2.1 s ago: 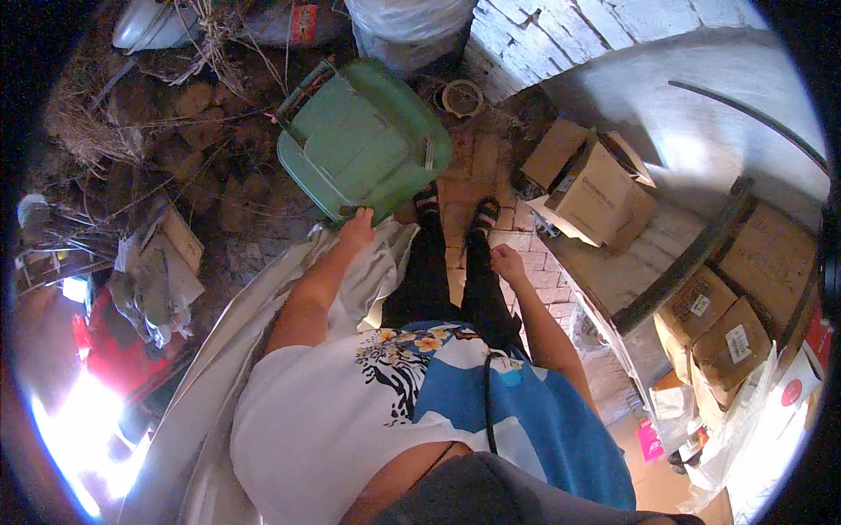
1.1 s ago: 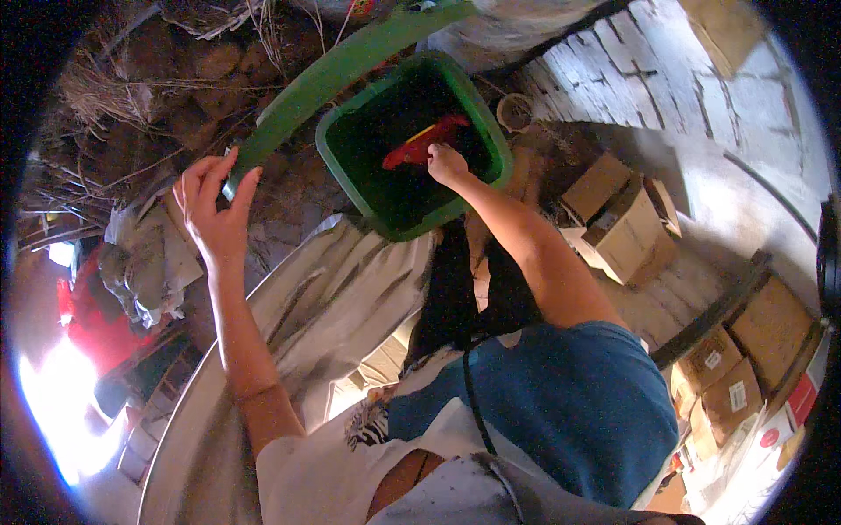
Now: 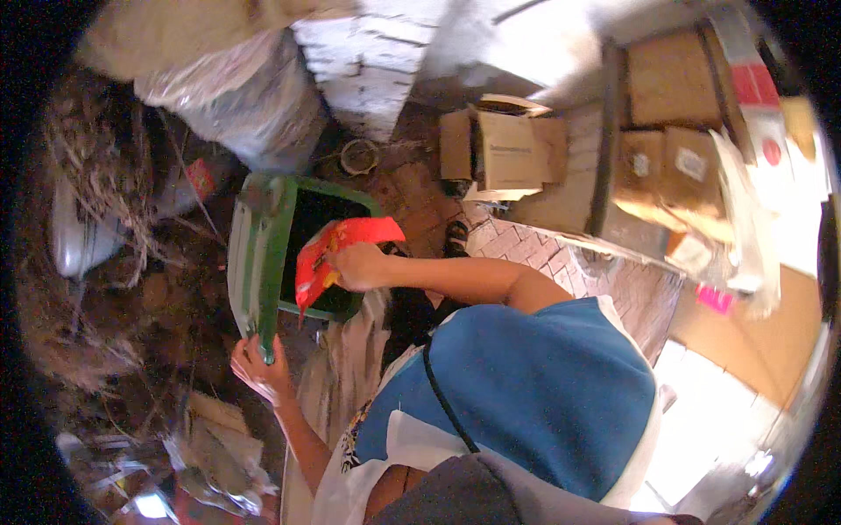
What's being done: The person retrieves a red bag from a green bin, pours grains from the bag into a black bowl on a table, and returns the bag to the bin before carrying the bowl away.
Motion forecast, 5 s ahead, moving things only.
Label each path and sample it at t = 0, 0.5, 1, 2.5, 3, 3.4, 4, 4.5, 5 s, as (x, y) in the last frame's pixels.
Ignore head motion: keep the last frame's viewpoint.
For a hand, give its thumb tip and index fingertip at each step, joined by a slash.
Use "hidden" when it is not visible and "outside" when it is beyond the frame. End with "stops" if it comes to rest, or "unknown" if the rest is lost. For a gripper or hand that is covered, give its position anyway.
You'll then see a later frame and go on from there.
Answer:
green bin lid: (258, 256) (315, 247) hidden hidden hidden hidden hidden hidden hidden
red rice bag with yellow handle: (328, 255) (520, 287) (620, 337) (647, 438) (640, 451) (641, 448) (645, 447) (642, 456) (639, 443)
left hand: (270, 339)/(255, 338) (331, 309)/(312, 292) (511, 270)/(510, 259) (647, 448)/(643, 446) (638, 461)/(636, 460) (641, 455)/(642, 451) (657, 456)/(657, 455) (639, 422)/(632, 418) (628, 430)/(621, 433)
right hand: (342, 278)/(340, 270) (500, 335)/(497, 321) (606, 345)/(606, 339) (619, 419)/(620, 429) (614, 452)/(615, 458) (618, 467)/(615, 484) (631, 456)/(629, 455) (636, 468)/(633, 466) (652, 459)/(648, 456)

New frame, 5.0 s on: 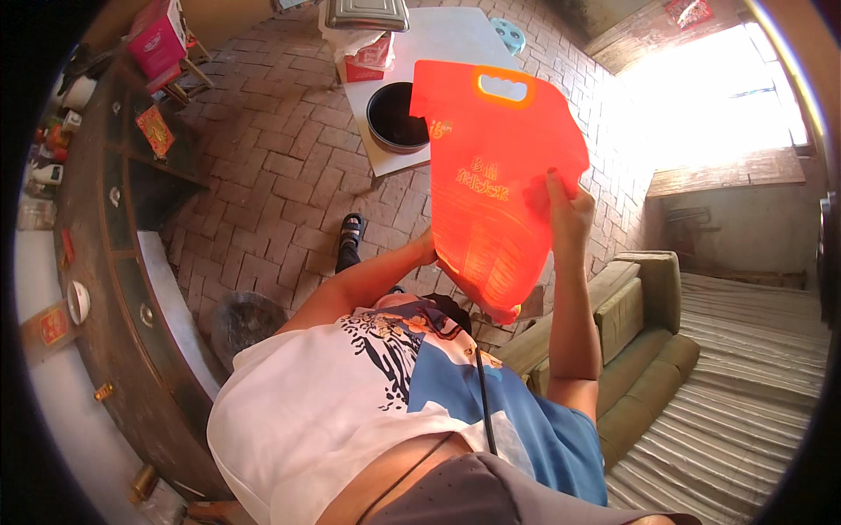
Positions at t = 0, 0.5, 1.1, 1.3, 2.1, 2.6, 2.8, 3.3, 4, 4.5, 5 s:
red rice bag with yellow handle: (494, 184) (491, 144) (484, 112) (462, 145) (436, 154) (431, 152) (431, 154) (433, 157) (430, 162) (432, 163) (429, 170)
left hand: (467, 222)/(479, 217) (432, 169)/(449, 172) (435, 173)/(448, 179) (436, 201)/(451, 215) (423, 182)/(446, 202) (413, 176)/(435, 192) (414, 175)/(434, 189) (412, 175)/(428, 188) (410, 178)/(420, 180) (409, 179)/(420, 187) (398, 155)/(422, 171)
right hand: (554, 171)/(540, 183) (543, 144)/(536, 157) (530, 87)/(528, 94) (487, 91)/(487, 103) (449, 88)/(456, 99) (444, 88)/(449, 94) (446, 91)/(451, 96) (452, 98)/(456, 102) (447, 101)/(456, 107) (454, 97)/(455, 104) (459, 103)/(456, 107)

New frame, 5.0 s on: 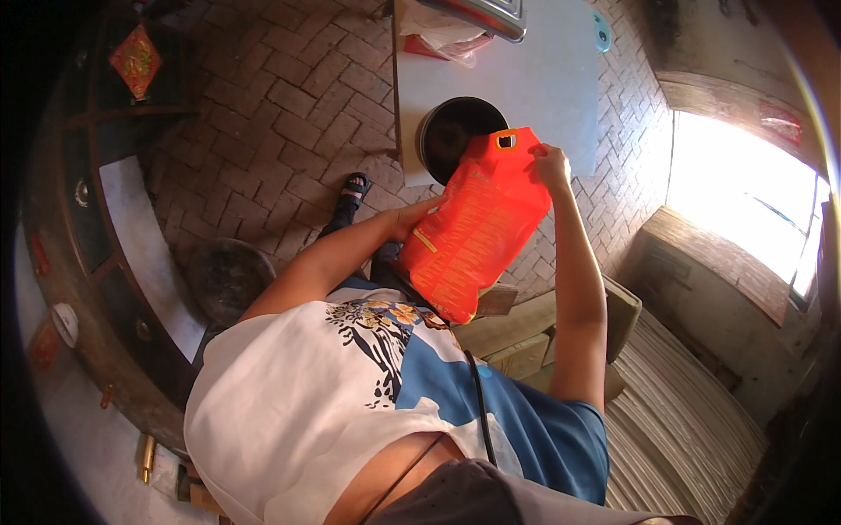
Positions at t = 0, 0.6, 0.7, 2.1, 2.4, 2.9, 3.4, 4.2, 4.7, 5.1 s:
red rice bag with yellow handle: (476, 223) (476, 212) (477, 212) (478, 210) (476, 209) (467, 212) (466, 218) (485, 216) (491, 211) (489, 208)
left hand: (449, 195)/(467, 220) (450, 176)/(472, 194) (450, 175)/(472, 193) (454, 189)/(466, 202) (451, 179)/(468, 194) (450, 180)/(468, 193) (451, 178)/(468, 188) (472, 177)/(492, 184) (471, 186)/(490, 194) (469, 182)/(492, 191)
right hand: (538, 154)/(531, 152) (533, 159)/(524, 153) (532, 163)/(524, 157) (517, 138)/(518, 136) (514, 140)/(516, 140) (505, 153)/(505, 158) (502, 170)/(501, 170) (514, 162)/(515, 164) (517, 153)/(520, 158) (512, 143)/(515, 148)

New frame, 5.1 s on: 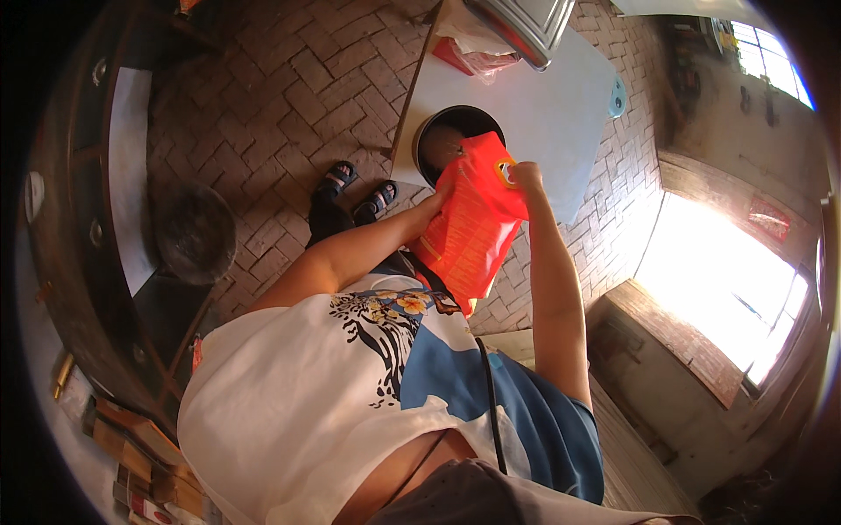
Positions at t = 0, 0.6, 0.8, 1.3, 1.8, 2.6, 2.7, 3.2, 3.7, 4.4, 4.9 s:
left hand: (461, 186)/(480, 202) (460, 184)/(480, 198) (459, 192)/(476, 203) (459, 179)/(478, 185) (460, 190)/(474, 201) (467, 186)/(485, 192) (465, 194)/(483, 191) (464, 181)/(484, 197) (463, 186)/(483, 199) (466, 172)/(486, 179) (461, 184)/(481, 199)
right hand: (509, 167)/(509, 173) (514, 164)/(511, 167) (515, 165)/(514, 169) (508, 168)/(512, 170) (510, 168)/(515, 169) (515, 168)/(514, 171) (517, 167)/(517, 169) (518, 165)/(520, 168) (524, 164)/(525, 165) (508, 163)/(511, 163) (516, 159)/(517, 161)

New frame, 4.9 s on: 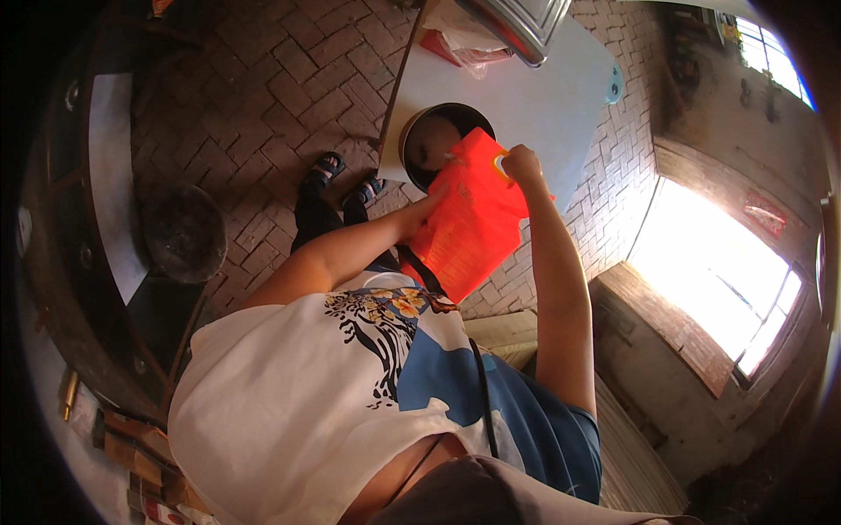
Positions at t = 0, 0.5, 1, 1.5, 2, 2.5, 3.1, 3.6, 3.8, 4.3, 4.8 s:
right hand: (509, 159)/(510, 160) (505, 161)/(507, 163) (501, 164)/(500, 168) (498, 168)/(500, 169) (499, 160)/(499, 161) (497, 163)/(499, 162) (503, 170)/(504, 167) (504, 174)/(504, 172) (502, 170)/(503, 168) (507, 168)/(508, 168) (511, 177)/(511, 174)

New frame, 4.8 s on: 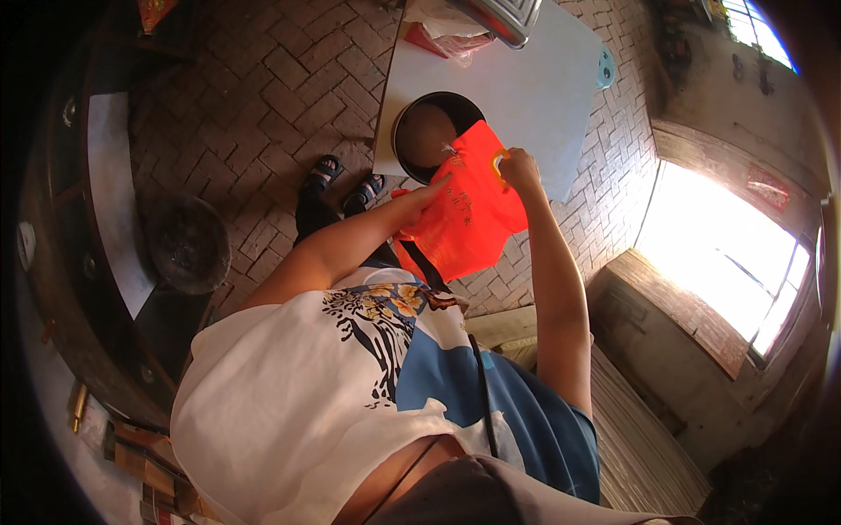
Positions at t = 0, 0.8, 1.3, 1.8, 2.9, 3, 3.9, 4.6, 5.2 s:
red rice bag with yellow handle: (465, 205) (467, 203) (472, 203) (470, 222) (482, 219) (476, 225) (385, 253) (287, 256) (302, 264)
left hand: (451, 173)/(456, 200) (439, 214)/(462, 176) (456, 186)/(453, 194) (450, 195)/(445, 201) (438, 219)/(445, 205) (436, 221)/(445, 204) (338, 245)/(344, 241) (272, 274)/(272, 279) (269, 286)/(271, 295)
right hand: (506, 161)/(506, 159) (501, 141)/(502, 149) (516, 175)/(516, 169) (528, 199)/(527, 192) (527, 229)/(524, 224) (521, 243)/(517, 241) (385, 294)/(384, 272) (423, 142)/(420, 131) (428, 139)/(427, 130)

